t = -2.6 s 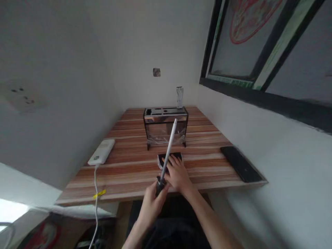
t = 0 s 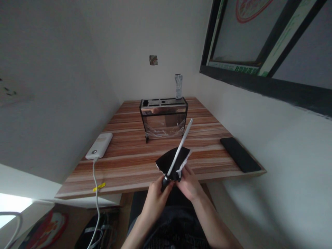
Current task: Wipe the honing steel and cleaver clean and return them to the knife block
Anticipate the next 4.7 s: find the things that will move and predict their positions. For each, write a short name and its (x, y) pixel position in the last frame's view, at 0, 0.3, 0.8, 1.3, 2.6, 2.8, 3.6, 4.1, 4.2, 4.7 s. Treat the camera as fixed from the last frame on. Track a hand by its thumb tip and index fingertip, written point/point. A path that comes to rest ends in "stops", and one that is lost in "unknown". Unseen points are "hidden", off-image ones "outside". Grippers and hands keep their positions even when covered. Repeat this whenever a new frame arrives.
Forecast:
honing steel with black handle: (176, 154) (180, 153) (181, 156) (176, 155) (185, 170) (184, 172) (185, 153) (184, 151) (184, 151) (184, 156)
black cloth with white edging: (173, 161) (173, 162) (173, 165) (174, 164) (198, 154) (204, 148) (185, 153) (176, 161) (176, 161) (179, 160)
left hand: (172, 181)/(173, 182) (170, 182)/(172, 182) (170, 185)/(171, 181) (170, 182)/(171, 180) (172, 193)/(171, 195) (170, 197)/(169, 199) (174, 178)/(173, 181) (169, 179)/(169, 180) (169, 179)/(169, 179) (172, 180)/(172, 179)
right hand: (177, 165)/(172, 164) (171, 169)/(170, 163) (168, 172)/(162, 167) (180, 166)/(170, 160) (197, 151)/(193, 151) (205, 143)/(198, 144) (182, 151)/(177, 151) (169, 165)/(166, 162) (170, 164)/(166, 162) (177, 160)/(171, 160)

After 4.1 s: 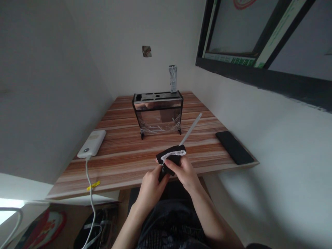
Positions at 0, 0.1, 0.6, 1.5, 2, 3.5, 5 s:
honing steel with black handle: (180, 146) (180, 146) (180, 151) (183, 164) (184, 150) (179, 146) (174, 141)
black cloth with white edging: (172, 156) (171, 156) (175, 156) (214, 143) (194, 142) (184, 140) (167, 148)
left hand: (165, 175)/(166, 175) (165, 174)/(166, 174) (169, 175)/(169, 175) (166, 183)/(166, 183) (169, 168)/(170, 167) (167, 165)/(169, 165) (164, 164)/(165, 163)
right hand: (165, 160)/(161, 158) (165, 160)/(161, 158) (172, 155)/(166, 155) (213, 137)/(207, 138) (193, 138)/(186, 138) (181, 138)/(177, 137) (162, 150)/(159, 151)

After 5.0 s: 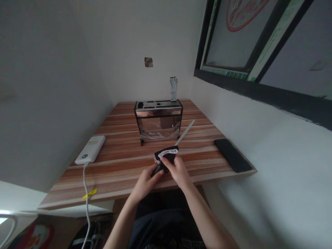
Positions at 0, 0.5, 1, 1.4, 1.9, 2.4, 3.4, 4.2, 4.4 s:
honing steel with black handle: (174, 148) (175, 151) (178, 152) (183, 154) (177, 154) (174, 147) (175, 150) (183, 154) (180, 154)
black cloth with white edging: (167, 156) (169, 157) (183, 148) (200, 136) (190, 140) (167, 155) (177, 148) (205, 134) (195, 139)
left hand: (163, 171)/(164, 170) (165, 171)/(165, 170) (166, 173)/(167, 172) (168, 175)/(170, 172) (166, 173)/(168, 171) (164, 170)/(164, 170) (165, 170)/(166, 171) (168, 175)/(170, 174) (167, 174)/(169, 172)
right hand: (162, 158)/(159, 158) (166, 157)/(161, 156) (179, 145)/(175, 145) (200, 131)/(197, 132) (189, 134)/(184, 136) (164, 154)/(161, 154) (174, 146)/(169, 147) (206, 128)/(200, 130) (195, 134)/(187, 136)

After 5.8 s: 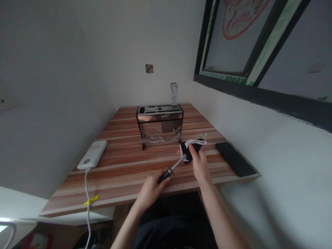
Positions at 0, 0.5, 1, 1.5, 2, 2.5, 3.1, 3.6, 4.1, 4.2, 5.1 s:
honing steel with black handle: (182, 158) (186, 160) (178, 158) (175, 154) (178, 156) (182, 159) (185, 161) (180, 160) (176, 156) (177, 156) (185, 162)
black cloth with white edging: (191, 148) (208, 142) (184, 150) (169, 161) (176, 159) (196, 146) (208, 141) (191, 148) (170, 162) (172, 162) (202, 148)
right hand: (189, 145)/(185, 146) (209, 137)/(204, 139) (183, 147)/(177, 147) (165, 161)/(163, 161) (173, 157)/(168, 158) (195, 140)/(189, 142) (209, 135)/(204, 135) (191, 144)/(185, 144) (167, 162)/(165, 160) (167, 162)/(165, 161) (201, 143)/(197, 144)

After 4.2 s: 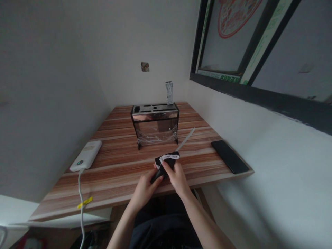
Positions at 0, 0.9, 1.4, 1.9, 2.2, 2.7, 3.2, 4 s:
honing steel with black handle: (173, 155) (181, 161) (183, 164) (173, 155) (176, 158) (180, 161) (186, 163) (176, 156)
black cloth with white edging: (168, 161) (197, 147) (207, 146) (167, 161) (170, 163) (187, 154) (212, 144) (169, 162)
left hand: (162, 177)/(163, 173) (166, 180)/(168, 179) (165, 183)/(167, 180) (162, 176)/(163, 174) (163, 179)/(163, 171) (166, 180)/(167, 178) (166, 183)/(168, 181) (164, 178)/(165, 174)
right hand: (163, 162)/(161, 160) (196, 142)/(192, 143) (207, 140)/(203, 141) (162, 162)/(158, 162) (166, 163)/(163, 160) (186, 150)/(179, 151) (213, 139)/(206, 140) (165, 163)/(163, 161)

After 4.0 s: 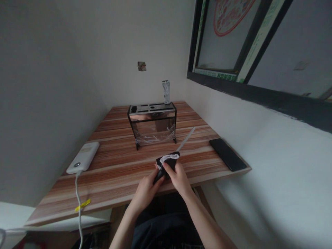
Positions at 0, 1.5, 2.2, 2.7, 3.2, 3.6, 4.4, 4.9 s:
honing steel with black handle: (174, 155) (182, 160) (174, 154) (175, 156) (174, 159) (178, 160) (183, 173) (174, 162)
black cloth with white edging: (168, 162) (205, 138) (166, 161) (168, 163) (169, 169) (174, 167) (205, 144) (178, 152)
left hand: (163, 177)/(164, 173) (165, 180)/(166, 180) (161, 177)/(163, 175) (163, 181)/(165, 178) (169, 189)/(165, 197) (170, 191)/(164, 202) (169, 204)/(165, 213) (166, 191)/(166, 199)
right hand: (164, 163)/(162, 161) (205, 133)/(199, 135) (162, 163)/(159, 161) (165, 164)/(160, 163) (164, 173)/(158, 171) (170, 169)/(164, 169) (204, 139)/(197, 141) (175, 149)/(169, 151)

